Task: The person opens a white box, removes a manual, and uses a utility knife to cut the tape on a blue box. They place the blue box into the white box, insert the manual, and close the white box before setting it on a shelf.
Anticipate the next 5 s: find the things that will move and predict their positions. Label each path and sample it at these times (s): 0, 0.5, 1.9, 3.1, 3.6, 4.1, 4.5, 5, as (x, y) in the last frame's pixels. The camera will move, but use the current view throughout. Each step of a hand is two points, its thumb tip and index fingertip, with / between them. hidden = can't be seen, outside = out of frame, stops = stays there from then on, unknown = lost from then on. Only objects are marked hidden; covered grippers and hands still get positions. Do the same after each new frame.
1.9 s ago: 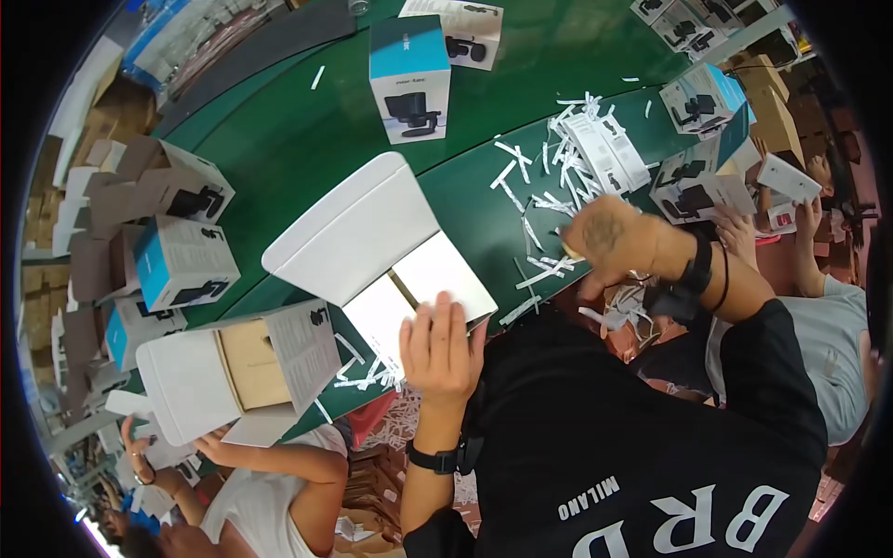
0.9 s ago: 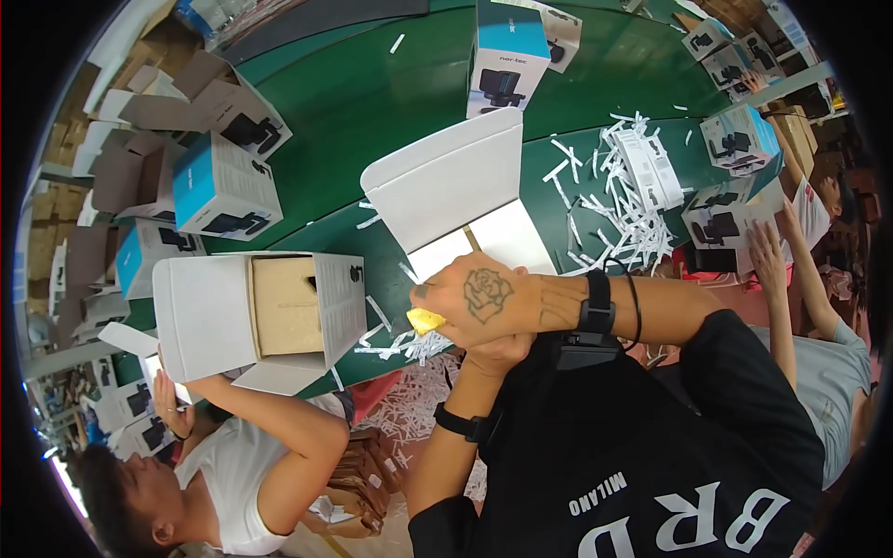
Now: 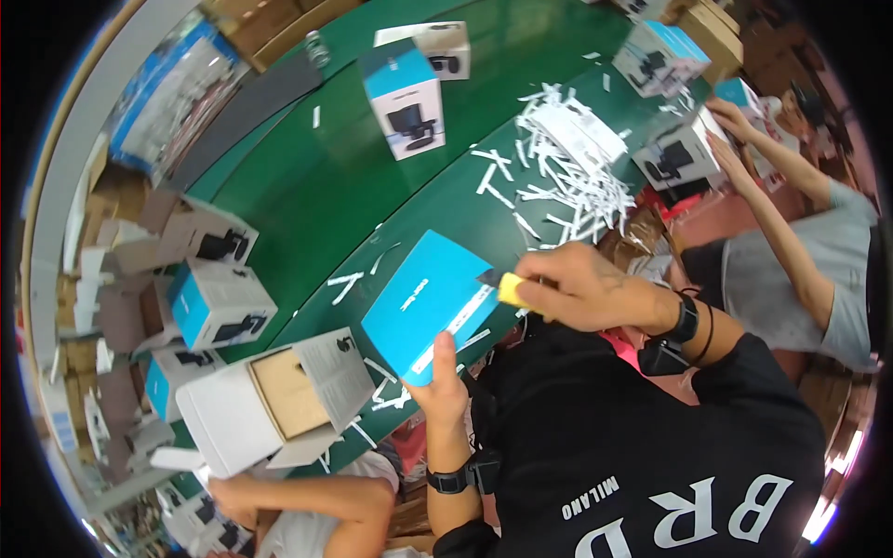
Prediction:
yellow utility knife: (511, 289) (514, 333) (454, 338) (452, 377) (510, 268) (588, 149) (601, 141) (589, 137)
white product box with blue lid: (428, 307) (419, 308) (388, 333) (406, 331) (395, 306) (342, 125) (363, 118) (363, 118)
white product box with blue lid: (293, 393) (293, 393) (293, 393) (293, 393) (293, 393) (293, 393) (293, 393) (272, 425)
left hand: (443, 334)/(417, 309) (438, 340)/(418, 310) (382, 438)/(308, 400) (406, 386)/(360, 343) (415, 358)/(356, 305) (343, 136)/(311, 127) (321, 491)/(308, 526) (298, 452)/(295, 455)
right hand: (523, 287)/(519, 286) (504, 332)/(502, 343) (444, 358)/(427, 325) (441, 374)/(423, 363) (460, 297)/(469, 277) (573, 168)/(589, 148) (588, 164)/(600, 149) (591, 151)/(599, 142)

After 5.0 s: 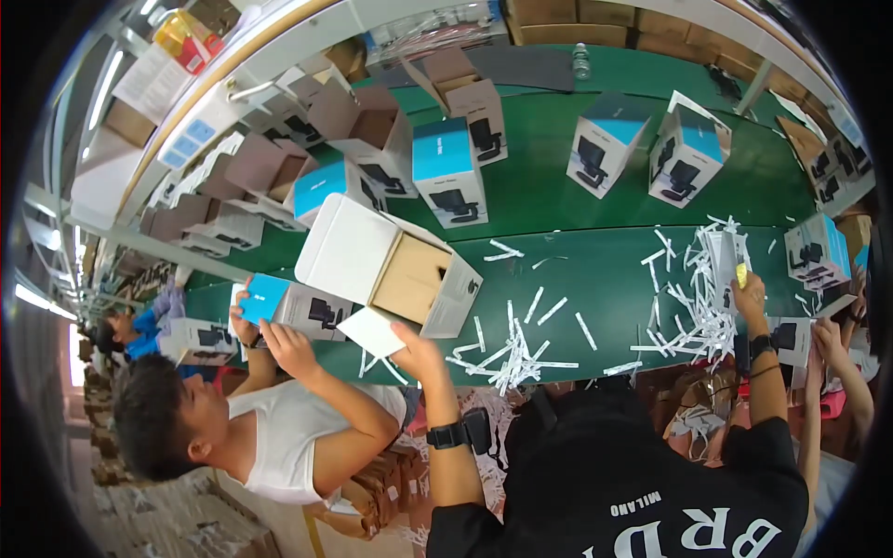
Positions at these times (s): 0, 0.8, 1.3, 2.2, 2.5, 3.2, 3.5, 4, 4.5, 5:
yellow utility knife: (741, 275) (589, 308) (575, 349) (632, 289) (627, 279) (634, 285) (634, 285) (613, 286) (667, 327) (641, 266)
white product box with blue lid: (412, 282) (587, 271) (594, 282) (575, 292) (566, 287) (578, 275) (576, 278) (568, 277) (562, 279) (561, 281)
white paper manual: (726, 265) (556, 259) (560, 300) hidden hidden hidden hidden hidden hidden hidden
left hand: (401, 319)/(387, 320) (547, 331)/(549, 327) (539, 328)/(547, 336) (526, 315)/(500, 290) (530, 317)/(500, 286) (613, 331)/(591, 280) (612, 332)/(591, 280) (610, 334)/(585, 284) (590, 341)/(579, 288) (579, 341)/(576, 298)
right hand: (736, 284)/(744, 283) (580, 313)/(593, 302) (570, 351)/(583, 348) (599, 310)/(626, 276) (598, 302)/(630, 255) (637, 292)/(633, 289) (637, 289)/(634, 285) (612, 296)/(624, 292) (658, 355)/(676, 339) (616, 280)/(623, 271)

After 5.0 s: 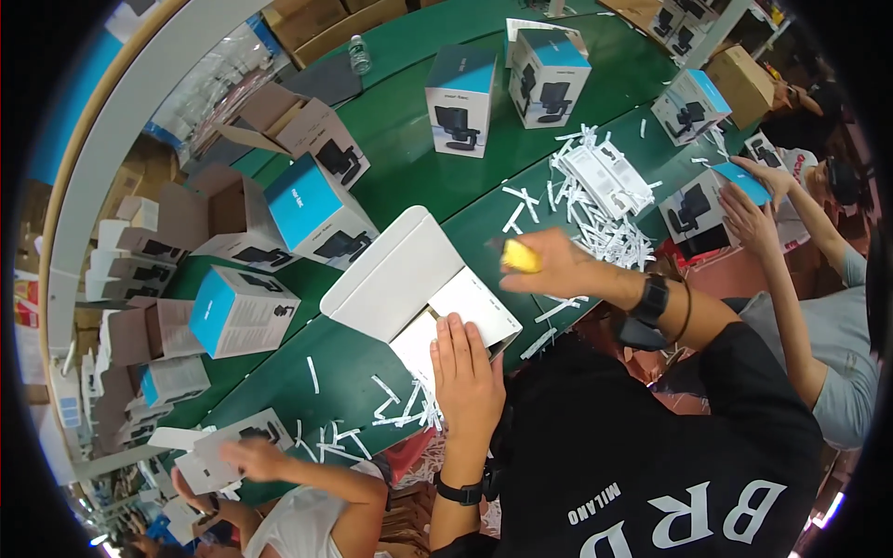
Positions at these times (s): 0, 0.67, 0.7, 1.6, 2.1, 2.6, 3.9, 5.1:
yellow utility knife: (519, 255) (507, 288) (507, 289) (543, 320) (414, 359) (374, 404) (471, 401) (428, 386)
white product box with blue lid: (446, 318) hidden hidden (399, 354) (383, 367) (382, 366) (365, 459) (331, 419)
right hand: (500, 285)/(504, 268) (511, 297)/(511, 287) (511, 297)/(510, 288) (539, 343)/(539, 326) (412, 367)/(420, 352) (383, 410)/(387, 394) (460, 409)/(470, 425) (419, 400)/(388, 377)

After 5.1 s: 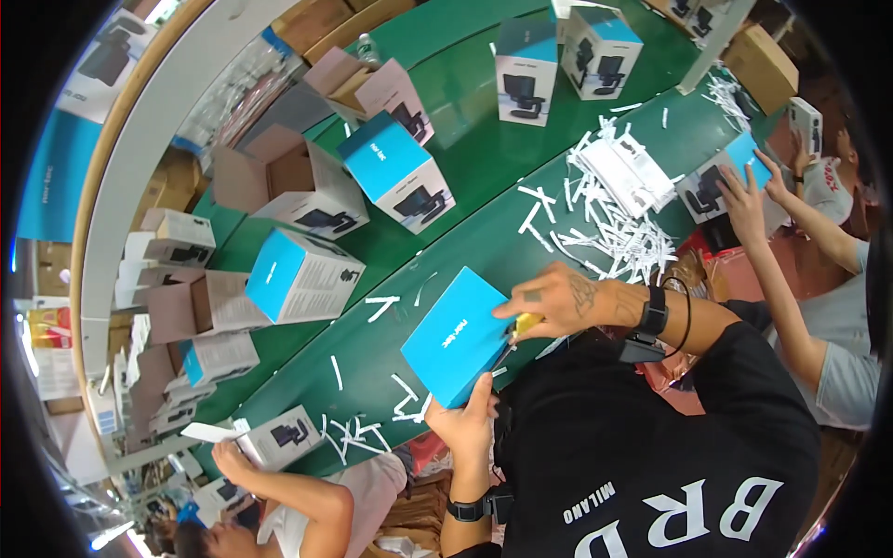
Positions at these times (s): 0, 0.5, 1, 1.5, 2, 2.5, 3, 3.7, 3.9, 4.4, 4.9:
yellow utility knife: (525, 325) (534, 360) (520, 356) (541, 323) (384, 236) (401, 218) (520, 115) (613, 219) (606, 245) (577, 203) (564, 262)
white product box with blue lid: (458, 336) (460, 346) (450, 339) (413, 326) (255, 340) (289, 284) (399, 158) (486, 82) stops
white product box with blue lid: (303, 278) (303, 278) (303, 278) (303, 278) (303, 278) (339, 226) (461, 102) (550, 56) stops
white product box with blue lid: (398, 172) (398, 172) (398, 172) (398, 172) (398, 172) (398, 172) (501, 63) hidden hidden hidden hidden
white product box with blue lid: (307, 188) (307, 188) (307, 188) (307, 188) (307, 188) (307, 188) (307, 188) (307, 188) (325, 179) (395, 361) (419, 376)
white paper manual: hidden hidden hidden hidden hidden hidden hidden hidden hidden (573, 172) (540, 239)
left hand: (479, 378)/(467, 370) (479, 398)/(438, 365) (482, 380)/(468, 334) (437, 366)/(387, 316) (272, 368)/(216, 342) (313, 326)/(273, 277) (413, 202)/(381, 161) (441, 100)/(425, 78) (307, 195)/(305, 186) (396, 424)/(395, 426) (406, 453)/(379, 436)
right hand: (514, 343)/(489, 316) (536, 362)/(504, 338) (509, 360)/(491, 339) (523, 337)/(515, 308) (373, 270)/(371, 230) (368, 235)/(388, 202) (493, 114)/(506, 98) (588, 216)/(589, 203) (599, 254)/(606, 230) (593, 208)/(595, 202) (564, 268)/(569, 262)

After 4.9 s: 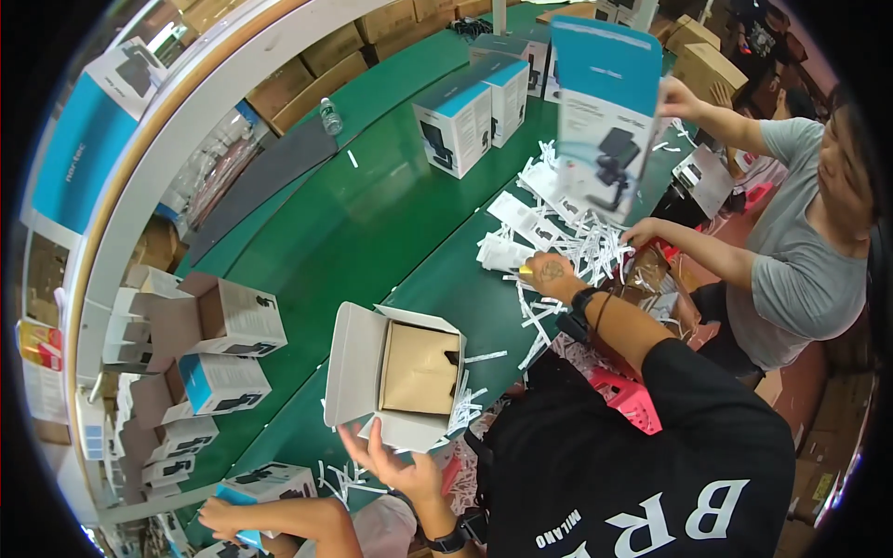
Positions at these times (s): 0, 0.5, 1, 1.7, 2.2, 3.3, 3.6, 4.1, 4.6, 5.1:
yellow utility knife: (526, 271) (411, 405) (501, 370) (466, 335) (463, 334) (400, 416) (401, 423) (399, 423) (386, 421) (368, 425)
white product box with blue lid: (416, 371) (413, 361) (405, 379) (416, 371) hidden (397, 394) (392, 399) stops
white paper manual: (502, 254) (359, 388) hidden hidden hidden hidden hidden hidden hidden hidden
left hand: (413, 439)/(387, 425) (429, 440)/(365, 418) (411, 447)/(342, 433) (470, 386)/(429, 360) unknown
right hand: (527, 276)/(531, 271) (409, 402)/(402, 389) (460, 374)/(460, 361) (472, 338)/(470, 329) (472, 336)/(472, 334) (407, 417)/(402, 403) (414, 423)/(413, 412) (408, 432)/(406, 418) (394, 444)/(390, 423) (372, 438)/(375, 420)

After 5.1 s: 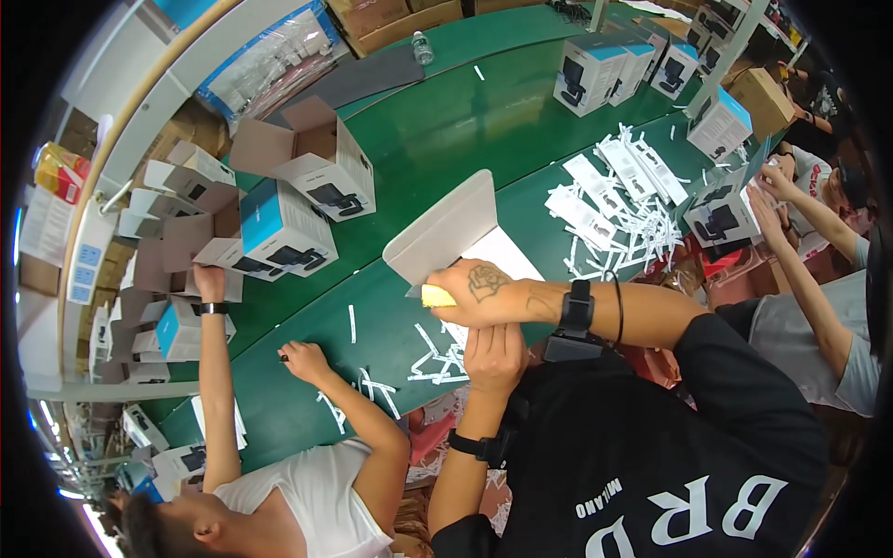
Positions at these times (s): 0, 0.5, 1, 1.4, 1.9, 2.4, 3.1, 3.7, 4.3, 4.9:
yellow utility knife: (437, 296) (535, 164) (577, 275) (572, 308) (574, 318) (560, 292) (585, 252) (559, 300) (555, 330) (541, 303)
white product box with blue lid: (474, 268) (475, 282) (487, 291) (494, 293) (500, 290) (499, 287) (505, 285) (494, 284) (479, 300) (488, 279)
left hand: (512, 325)/(510, 310) (510, 327)/(507, 312) (506, 328)/(507, 303) (510, 326)/(511, 302) (517, 322)/(514, 297) (521, 319)/(508, 294) (524, 326)/(515, 312) (499, 339)/(471, 303) (508, 345)/(485, 303) (485, 342)/(492, 261)
right hand: (438, 309)/(445, 294) (516, 194)/(505, 152) (564, 292)/(563, 282) (558, 301)/(566, 325) (559, 304)/(562, 330) (545, 306)/(567, 293) (566, 276)/(555, 226) (549, 306)/(553, 289) (549, 324)/(545, 315) (533, 313)/(537, 299)

